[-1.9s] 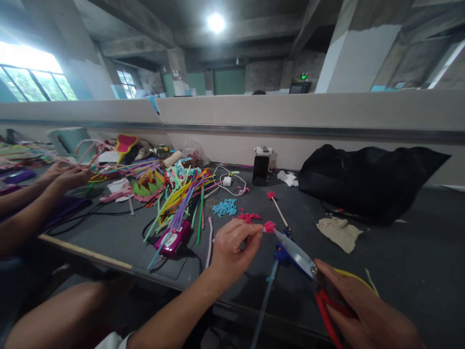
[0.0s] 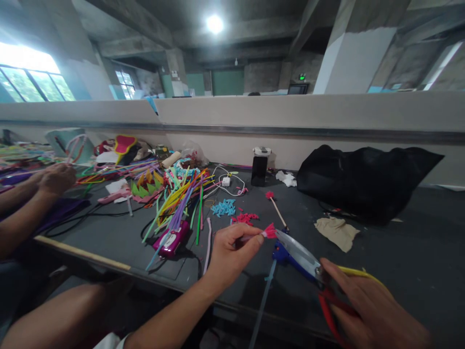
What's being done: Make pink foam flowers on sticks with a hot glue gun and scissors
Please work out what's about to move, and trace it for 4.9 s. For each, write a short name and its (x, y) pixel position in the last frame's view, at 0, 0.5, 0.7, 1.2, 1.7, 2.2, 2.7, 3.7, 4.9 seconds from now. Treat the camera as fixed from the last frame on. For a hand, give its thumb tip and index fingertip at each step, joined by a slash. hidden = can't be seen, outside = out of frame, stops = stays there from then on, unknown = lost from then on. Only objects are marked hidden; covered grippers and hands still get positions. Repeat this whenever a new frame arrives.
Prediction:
scissors with red and yellow handles: (321, 276) (323, 277) (331, 279) (328, 280) (326, 278) (322, 278) stops
right hand: (331, 300)/(323, 264) (336, 300)/(325, 264) (342, 299)/(333, 264) (335, 298)/(326, 266) (335, 299)/(327, 266) (333, 299)/(323, 266) (333, 295)/(320, 268) (331, 297)/(318, 268) (331, 301)/(318, 270)

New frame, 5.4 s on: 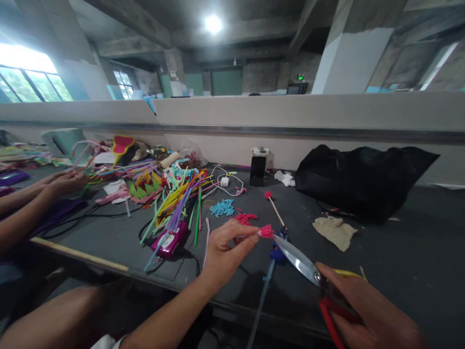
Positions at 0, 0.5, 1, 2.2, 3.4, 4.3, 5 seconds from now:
left hand: (258, 238)/(260, 234) (259, 238)/(261, 233) (259, 239)/(260, 233) (256, 235)/(258, 232) (263, 241)/(264, 241) (261, 240)/(265, 245) (260, 237)/(266, 247)

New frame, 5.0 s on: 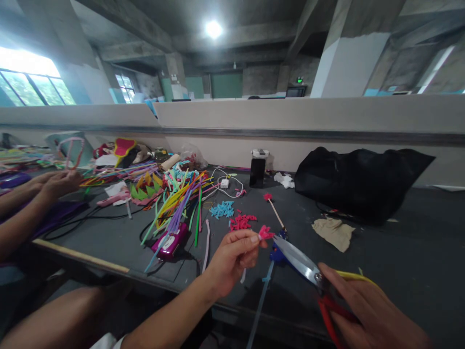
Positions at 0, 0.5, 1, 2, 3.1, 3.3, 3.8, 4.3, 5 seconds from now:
pink foam flower on pale stem: (264, 234) (265, 235) (266, 235) (266, 235) (270, 241) (268, 239) (258, 228) (280, 245) (283, 253)
scissors with red and yellow handles: (320, 279) (320, 279) (320, 279) (320, 277) (321, 279) (323, 280) (328, 264) (364, 289) (364, 289)
left hand: (259, 239)/(265, 248) (261, 241)/(266, 251) (262, 242)/(268, 252) (262, 241)/(263, 242) (266, 245)/(265, 244) (264, 243)/(263, 243) (257, 233)/(264, 241) (276, 248)/(282, 261) (281, 256)/(281, 264)

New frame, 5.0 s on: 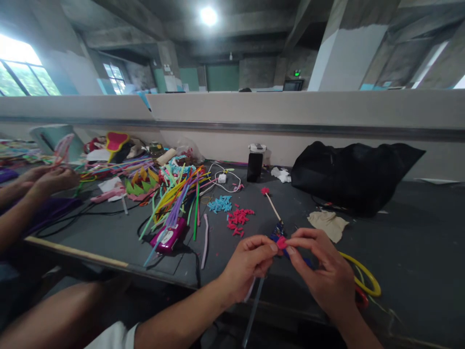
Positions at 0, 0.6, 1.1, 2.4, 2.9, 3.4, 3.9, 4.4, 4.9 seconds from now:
pink foam flower on pale stem: (280, 244) (282, 244) (284, 247) (283, 249) (282, 250) (277, 240) (276, 237) stops
left hand: (279, 247)/(278, 255) (279, 246)/(278, 254) (282, 250)/(282, 253) (284, 256)/(286, 251) (283, 258)/(287, 255) (274, 241)/(281, 253) stops
right hand: (293, 248)/(287, 245) (290, 251)/(287, 241) (292, 251)/(289, 248) (292, 255)/(288, 248) (290, 255)/(286, 248) (298, 253)/(297, 236) (278, 254)/(275, 242) (271, 247)/(268, 237) (272, 245)/(269, 233)

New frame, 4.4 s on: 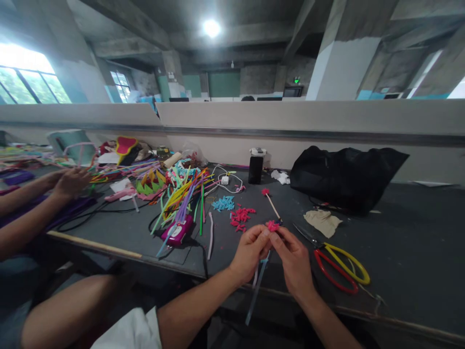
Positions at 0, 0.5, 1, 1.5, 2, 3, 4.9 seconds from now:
pink foam flower on pale stem: (271, 228) (272, 228) (243, 196) (238, 182) (280, 233) (284, 320) (226, 234)
blue hot glue gun: (276, 228) (276, 228) (276, 228) (276, 228) (276, 228) (276, 228) (363, 224)
left hand: (270, 230)/(270, 240) (271, 231)/(272, 241) (245, 192)/(251, 198) (236, 177)/(240, 178) (284, 231)/(294, 249) (275, 333)/(281, 325) (229, 243)/(227, 246)
right hand: (271, 237)/(268, 230) (271, 235)/(269, 226) (235, 293)/(249, 258) outside/(216, 338) (268, 312)/(250, 294) outside (341, 230)/(337, 224)

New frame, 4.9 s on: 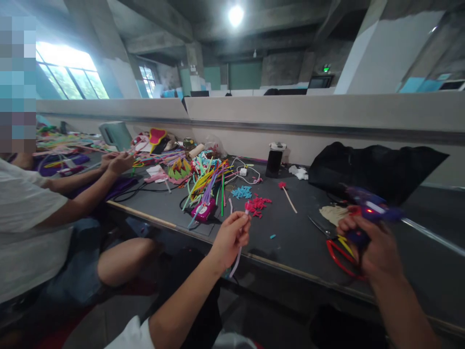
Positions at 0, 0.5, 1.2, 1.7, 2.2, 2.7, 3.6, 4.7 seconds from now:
pink foam flower on pale stem: (248, 210) (269, 196) (265, 197) (266, 198) (266, 198) (266, 198) (266, 198) (256, 193)
blue hot glue gun: (371, 206) (311, 224) (298, 222) stops
left hand: (250, 216)/(248, 220) (272, 200)/(274, 204) (266, 199)/(267, 205) (267, 200)/(268, 206) (267, 200)/(268, 207) (268, 200)/(267, 207) (268, 199)/(268, 206) (257, 196)/(257, 202)
right hand: (353, 216)/(350, 213) (294, 225)/(291, 225) (284, 222)/(284, 229) (285, 220)/(290, 235) (285, 221)/(292, 237) (285, 220)/(294, 238) (283, 221)/(292, 238) (286, 222)/(293, 220)

